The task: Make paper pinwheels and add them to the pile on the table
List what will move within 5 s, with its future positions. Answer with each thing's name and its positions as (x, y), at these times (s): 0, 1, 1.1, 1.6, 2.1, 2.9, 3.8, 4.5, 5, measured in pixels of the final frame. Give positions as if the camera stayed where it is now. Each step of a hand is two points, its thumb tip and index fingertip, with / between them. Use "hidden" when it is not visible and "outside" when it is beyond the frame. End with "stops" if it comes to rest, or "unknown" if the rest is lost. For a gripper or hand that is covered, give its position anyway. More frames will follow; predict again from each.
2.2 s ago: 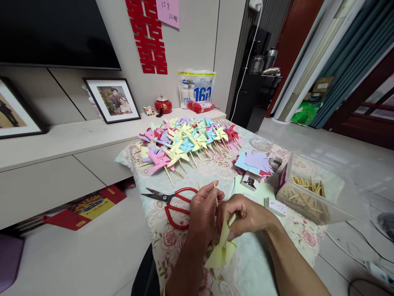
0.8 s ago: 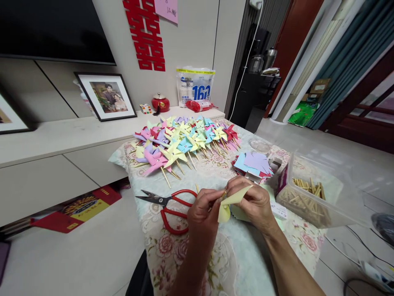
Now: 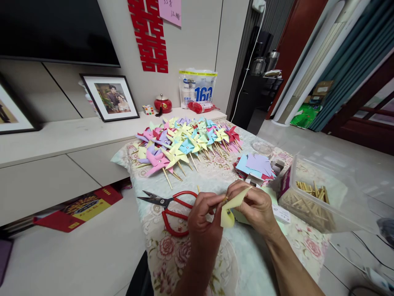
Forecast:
yellow paper pinwheel: (231, 208) (237, 222) (240, 221) (248, 213) (231, 203) (228, 206) (227, 206) (227, 207) (221, 196)
thin wooden stick: (224, 200) (209, 198) (211, 199) (226, 201) (223, 196) (226, 195) hidden hidden (213, 212)
left hand: (225, 201)/(226, 198) (212, 193)/(205, 187) (208, 192)/(195, 181) (221, 203)/(226, 202) (223, 200)/(225, 191) (225, 207)/(228, 193) (217, 208)/(227, 194) (215, 213)/(227, 200) (223, 204)/(224, 200)
right hand: (231, 199)/(228, 203) (236, 223)/(236, 217) (239, 222)/(239, 216) (249, 214)/(247, 210) (231, 199)/(230, 202) (233, 196)/(229, 201) (234, 195)/(229, 202) (238, 196)/(229, 198) (228, 191)/(226, 187)

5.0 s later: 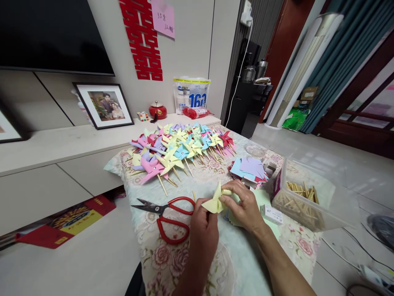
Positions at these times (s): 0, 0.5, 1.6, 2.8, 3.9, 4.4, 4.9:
yellow paper pinwheel: (215, 201) (218, 197) (224, 196) (209, 192) stops
thin wooden stick: (208, 216) hidden hidden (210, 217) hidden (214, 215) (216, 216)
left hand: (217, 208)/(218, 204) (222, 210)/(219, 205) (212, 210)/(219, 198) (217, 205)/(209, 200) (219, 206)/(211, 201) (215, 202)/(208, 198) (219, 203)/(212, 194)
right hand: (222, 195)/(220, 191) (229, 193)/(221, 184) (221, 195)/(225, 196) (224, 190)/(224, 194) (223, 193)/(221, 192) (215, 198)/(216, 192) (219, 194)/(217, 190)

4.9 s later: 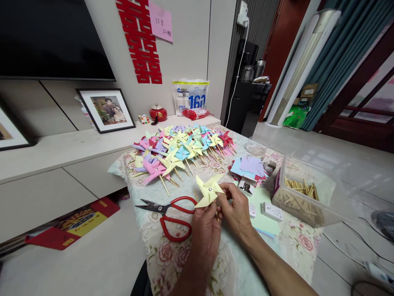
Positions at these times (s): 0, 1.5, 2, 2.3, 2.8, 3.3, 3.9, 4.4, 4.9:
yellow paper pinwheel: (209, 190) (206, 190) (211, 190) (206, 189) (198, 188) (205, 185) (233, 123) (225, 137) (224, 141)
thin wooden stick: (217, 214) (213, 213) (216, 213) (213, 215) (209, 205) (227, 169) (243, 136) hidden hidden
left hand: (219, 201)/(213, 193) (214, 200)/(209, 196) (219, 202)/(213, 197) (216, 200)/(210, 194) (208, 197)/(204, 194) (218, 196)/(216, 195) (218, 179)/(214, 172) (227, 183)/(224, 178) (226, 184)/(224, 179)
right hand: (219, 192)/(217, 189) (219, 195)/(217, 183) (216, 196)/(216, 187) (215, 196)/(216, 183) (216, 197)/(215, 203) (214, 203)/(215, 207) (235, 142)/(239, 144) (230, 144)/(233, 140) (229, 150)/(231, 142)

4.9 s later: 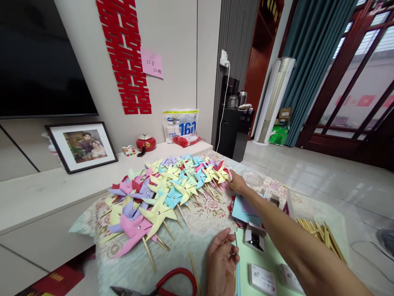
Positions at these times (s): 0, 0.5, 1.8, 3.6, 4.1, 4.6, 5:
red-handled scissors: (154, 290) (154, 290) outside hidden hidden hidden outside
thin wooden stick: (195, 274) (195, 274) (195, 274) outside outside outside outside
left hand: (233, 243)/(228, 232) (235, 244)/(231, 232) outside outside outside outside outside
right hand: (227, 183)/(227, 173) (229, 179)/(231, 175) outside unknown

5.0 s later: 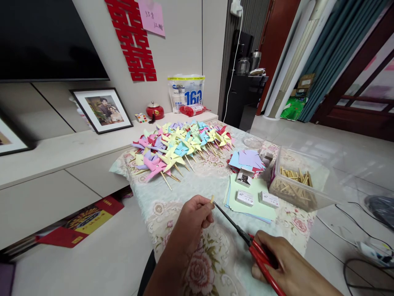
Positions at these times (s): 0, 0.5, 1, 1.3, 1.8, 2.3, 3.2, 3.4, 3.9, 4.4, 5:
red-handled scissors: (246, 237) (245, 228) (237, 219) (233, 217) (231, 216) (230, 216) (230, 215) (235, 211) (231, 219) (239, 216) (233, 202)
thin wooden stick: (211, 203) (206, 222) (207, 217) (207, 217) (205, 222) (202, 229) (201, 238) (198, 249) (221, 242) (224, 231) (221, 230)
left hand: (215, 203)/(211, 207) (216, 205)/(213, 210) (216, 207)/(212, 213) (217, 207)/(213, 213) (215, 208)/(214, 213) (212, 208)/(213, 215) (214, 207)/(212, 212) (215, 208)/(212, 207) (214, 201)/(208, 197) (199, 198)/(201, 193) (210, 230)/(218, 231)
right hand: (250, 266)/(262, 264) (253, 252)/(264, 248) (240, 236)/(259, 239) (239, 237)/(252, 238) (251, 239)/(251, 234) (250, 236)/(248, 234) (250, 237)/(252, 233) (251, 236)/(254, 230) (226, 255)/(229, 244) (234, 252)/(237, 239) (226, 228)/(232, 221)

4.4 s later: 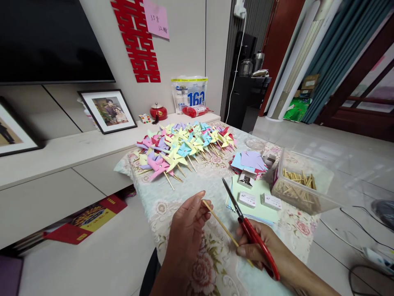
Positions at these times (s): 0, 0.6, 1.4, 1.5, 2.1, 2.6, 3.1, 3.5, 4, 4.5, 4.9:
red-handled scissors: (241, 217) (236, 203) (245, 223) (246, 227) (251, 234) (251, 233) (246, 230) (238, 224) (234, 221) stops
thin wooden stick: (227, 232) (223, 230) (207, 226) (207, 223) (210, 219) (208, 217) (207, 223) (208, 227) (209, 225) stops
left hand: (202, 198)/(203, 194) (212, 230)/(220, 232) (218, 206)/(214, 208) (218, 206)/(212, 207) (218, 206)/(213, 207) (216, 205)/(212, 206) (218, 209)/(213, 213) (219, 213)/(215, 218) (218, 214)/(216, 217) (218, 212)/(216, 215) (219, 210)/(216, 215)
right hand: (236, 253)/(239, 240) (229, 229)/(234, 221) (250, 239)/(249, 248) (252, 244)/(251, 253) (256, 253)/(257, 261) (258, 254)/(259, 262) (252, 255)/(266, 251) (244, 247)/(257, 246) (239, 240)/(254, 240) (239, 239)/(249, 237) (239, 237)/(250, 236)

